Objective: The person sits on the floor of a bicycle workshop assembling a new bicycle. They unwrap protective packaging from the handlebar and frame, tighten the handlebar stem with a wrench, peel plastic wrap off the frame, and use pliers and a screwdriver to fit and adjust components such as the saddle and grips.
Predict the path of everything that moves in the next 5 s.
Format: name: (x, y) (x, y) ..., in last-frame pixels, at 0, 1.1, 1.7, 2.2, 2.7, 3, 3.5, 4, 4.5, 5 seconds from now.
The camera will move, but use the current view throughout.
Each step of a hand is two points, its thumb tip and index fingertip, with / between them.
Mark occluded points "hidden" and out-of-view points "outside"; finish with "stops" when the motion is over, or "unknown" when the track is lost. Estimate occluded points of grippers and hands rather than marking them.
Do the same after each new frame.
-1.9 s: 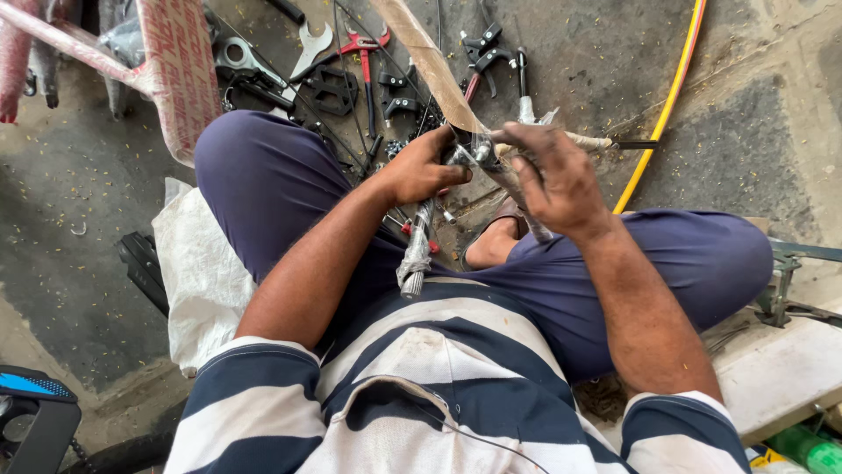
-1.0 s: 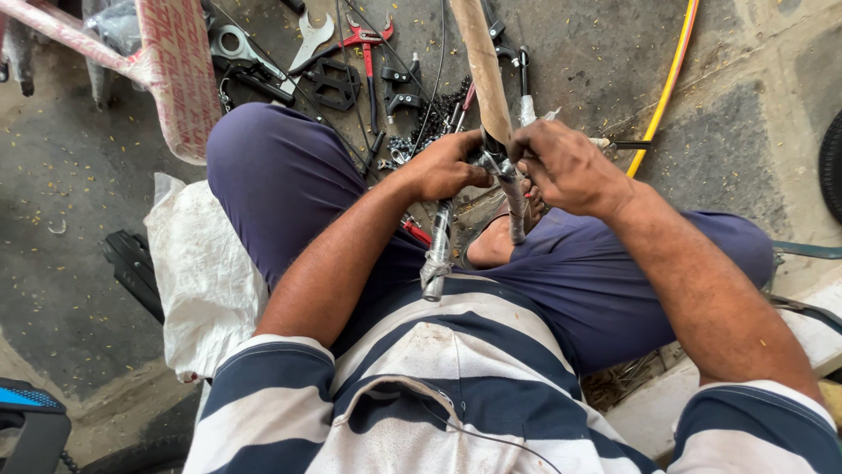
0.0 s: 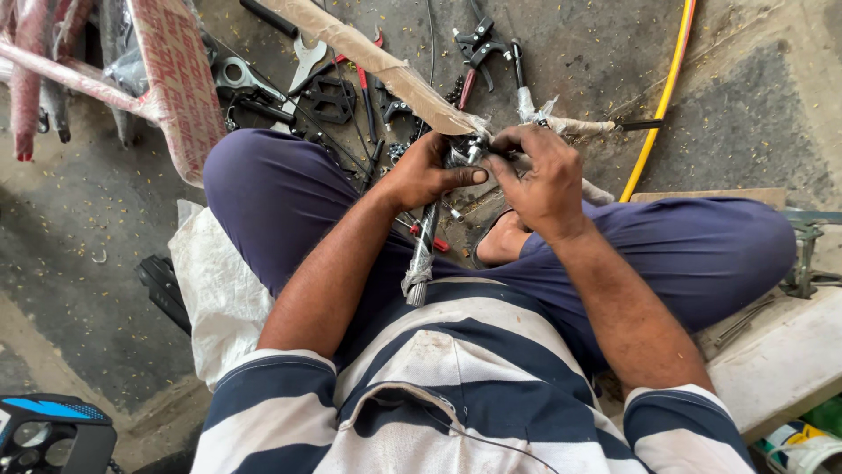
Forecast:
paper-wrapped handlebar with stem: (474, 140) (472, 137) (476, 138) (479, 145) (470, 146) (473, 137) (470, 140) (451, 106) (399, 98) (442, 50)
left hand: (482, 179)/(480, 145) (477, 175)/(481, 151) (474, 180)/(487, 141) (478, 190)/(495, 157) (470, 183)/(481, 148) (466, 172)/(476, 139) (467, 175)/(477, 142) (464, 140)/(465, 107) (358, 85)/(401, 78) (389, 49)/(434, 28)
right hand: (490, 157)/(499, 143) (492, 140)/(508, 131) (497, 146)/(503, 120) (500, 149)/(514, 151) (487, 150)/(495, 142) (497, 170)/(501, 147) (495, 169)/(499, 150) (500, 153)/(517, 144) (480, 172)/(492, 163) (472, 150)/(471, 127)

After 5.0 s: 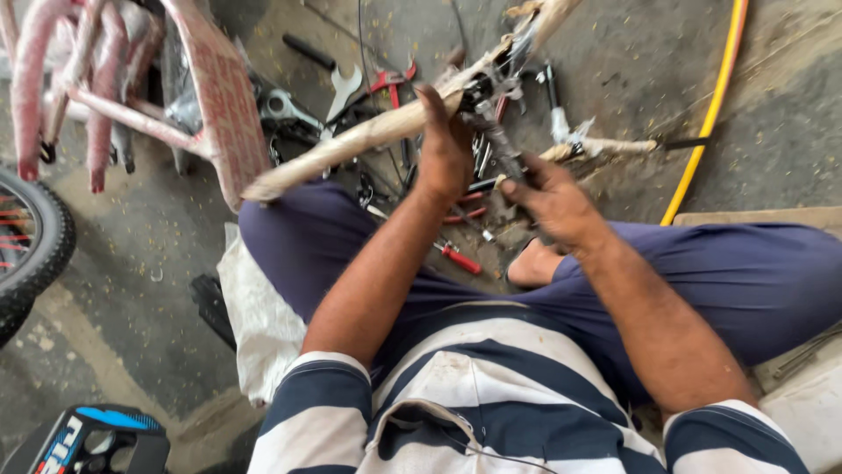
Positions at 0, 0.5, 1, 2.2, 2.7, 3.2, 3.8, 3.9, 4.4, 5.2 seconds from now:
paper-wrapped handlebar with stem: (474, 90) (449, 84) (388, 62) (397, 87) (401, 91) (385, 109) (398, 106) (393, 105) (385, 108) (394, 107)
offset ring wrench: (471, 221) (471, 221) (455, 201) (475, 110) (471, 137) (439, 153) (470, 148) (464, 150) (458, 144) (465, 135)
left hand: (422, 93)/(466, 68) (474, 95)/(471, 61) (395, 53)/(400, 48) (415, 107)/(409, 78) (414, 115)/(414, 85) (393, 128)/(393, 105) (407, 130)/(407, 104) (403, 128)/(403, 103) stops
right hand: (504, 186)/(503, 161) (528, 134)/(528, 97) (449, 212)/(455, 211) (475, 126)/(473, 101) (451, 134)/(450, 126) (431, 153)/(429, 120) (441, 146)/(432, 129) (437, 146)/(428, 128) (452, 151)/(440, 118) (452, 137)/(439, 106)

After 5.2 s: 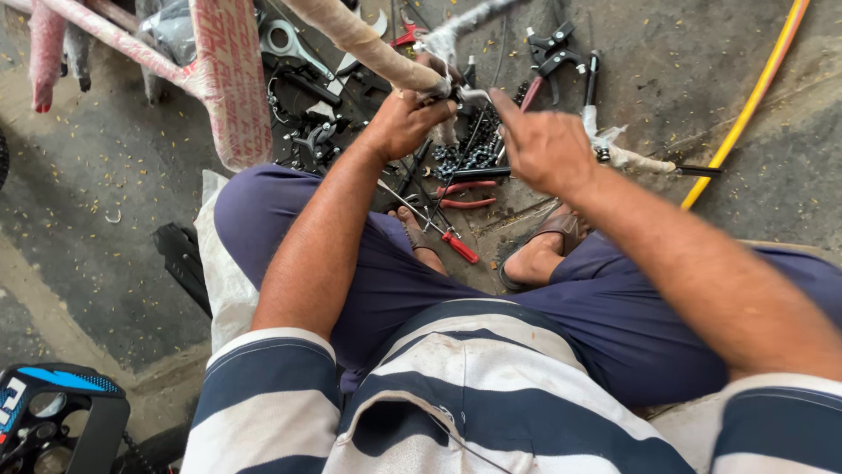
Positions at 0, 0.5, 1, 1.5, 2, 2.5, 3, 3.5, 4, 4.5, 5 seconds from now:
paper-wrapped handlebar with stem: (445, 86) (450, 98) (472, 119) (480, 125) (480, 122) (434, 70) (442, 75) (439, 87) (448, 82) (446, 84) (458, 67)
offset ring wrench: (520, 134) (546, 108) (534, 145) (591, 182) (500, 175) (566, 156) (527, 193) (516, 199) (511, 203) (512, 199) (571, 193)
left hand: (454, 109)/(452, 80) (469, 127)/(465, 87) (486, 135)/(485, 96) (491, 139)/(491, 104) (491, 134)/(489, 106) (447, 108)/(441, 65) (435, 79)/(451, 63) (407, 74)/(460, 68) (413, 74)/(471, 69) (413, 73)/(472, 68) (439, 58)/(470, 67)
right hand: (505, 134)/(498, 95) (540, 98)/(546, 101) (531, 166)/(511, 169) (566, 201)/(540, 194) (501, 175)/(484, 183) (521, 195)/(536, 173) (480, 226)/(495, 208) (468, 232)/(483, 211) (467, 234)/(481, 207) (468, 234)/(482, 210) (558, 196)/(552, 180)

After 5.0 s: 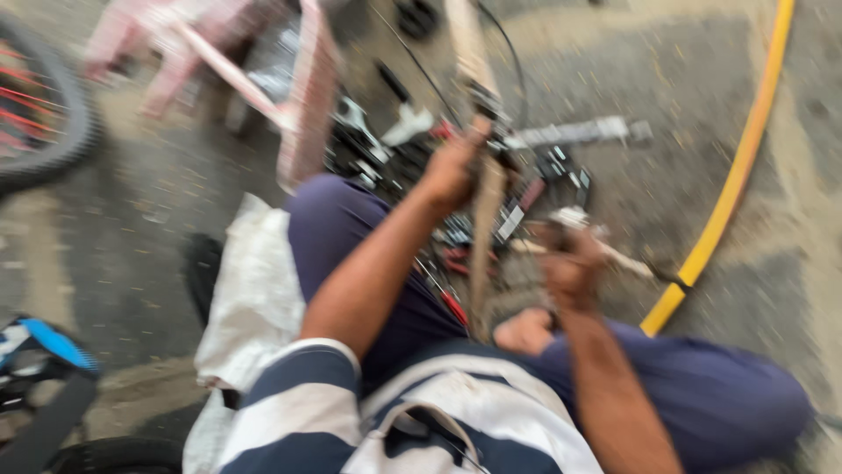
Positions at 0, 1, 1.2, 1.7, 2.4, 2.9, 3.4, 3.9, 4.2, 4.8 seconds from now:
paper-wrapped handlebar with stem: (489, 134) (526, 181) (518, 208) (521, 224) (513, 206) (528, 213) (543, 213) (530, 204) (533, 214) (546, 219)
offset ring wrench: (563, 240) (539, 293) (569, 302) (596, 275) (556, 257) (590, 254) (613, 185) (574, 247) (618, 222) (622, 222)
left hand: (479, 123)/(497, 138) (534, 208)/(522, 172) (519, 232)/(515, 209) (520, 248)/(522, 228) (514, 229)/(507, 212) (525, 229)/(519, 211) (544, 227)/(535, 209) (532, 222)/(522, 206) (535, 231)/(526, 214) (544, 237)/(537, 221)
right hand: (552, 241)/(549, 227) (513, 286)/(522, 287) (548, 308)/(552, 291) (571, 275)/(591, 280) (537, 247)/(534, 243) (566, 254)/(569, 251) (588, 203)/(605, 202) (551, 234)/(563, 248) (571, 232)/(598, 232) (627, 226)/(642, 235)

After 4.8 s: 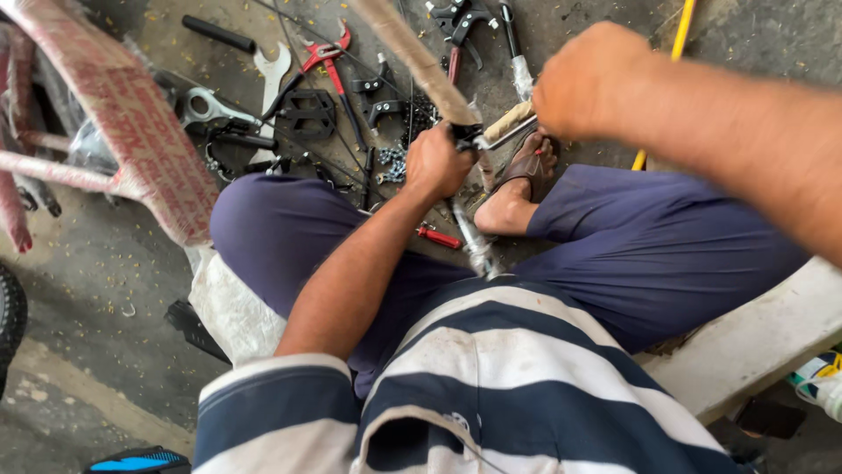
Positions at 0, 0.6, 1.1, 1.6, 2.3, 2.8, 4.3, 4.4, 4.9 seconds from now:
paper-wrapped handlebar with stem: (466, 129) (434, 133) (454, 134) (456, 141) (455, 139) (469, 144) (458, 147) (463, 149) (471, 164)
offset ring wrench: (542, 111) (491, 173) (553, 138) (548, 149) (507, 181) (557, 156) (553, 164) (567, 142) (553, 200)
left hand: (472, 153)/(458, 135) (445, 153)/(431, 134) (464, 155)/(450, 135) (464, 161)/(454, 141) (465, 164)/(451, 140) (474, 166)/(463, 145) (465, 169)/(456, 146) (468, 172)/(458, 149) (475, 181)/(474, 159)
right hand: (549, 115)/(573, 114) (457, 172)/(480, 171) (503, 162)/(505, 153) (532, 164)/(561, 157) (485, 184)/(491, 179) (524, 181)/(546, 167) (501, 182)/(501, 179) (512, 183)/(504, 172) (506, 203)/(534, 199)

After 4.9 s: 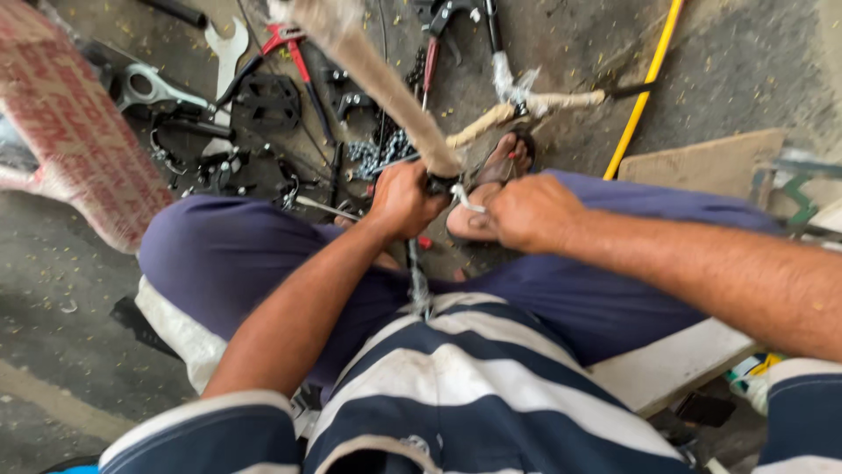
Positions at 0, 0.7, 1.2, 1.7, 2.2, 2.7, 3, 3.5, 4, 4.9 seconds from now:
paper-wrapped handlebar with stem: (443, 179) (422, 171) (427, 175) (411, 143) (560, 220) (599, 274) (604, 264) (606, 232) (568, 209) (598, 208)
offset ring wrench: (526, 215) (476, 211) (496, 222) (446, 217) stops
left hand: (447, 198)/(447, 173) (424, 195)/(419, 168) (434, 201)/(428, 169) (405, 167)/(411, 162) (460, 227)/(466, 218) (448, 341)/(433, 316) (442, 309)/(449, 298) (440, 280)/(445, 269) (393, 211)/(389, 203) (472, 271)/(482, 265)
right hand: (478, 225)/(507, 220) (447, 221)/(460, 210) (465, 246)/(467, 239) (402, 220)/(413, 175) (612, 199)/(539, 187) (630, 218)/(600, 182) (618, 239)/(600, 194) (624, 198)/(611, 169) (592, 235)/(567, 195) (617, 197)/(599, 171)

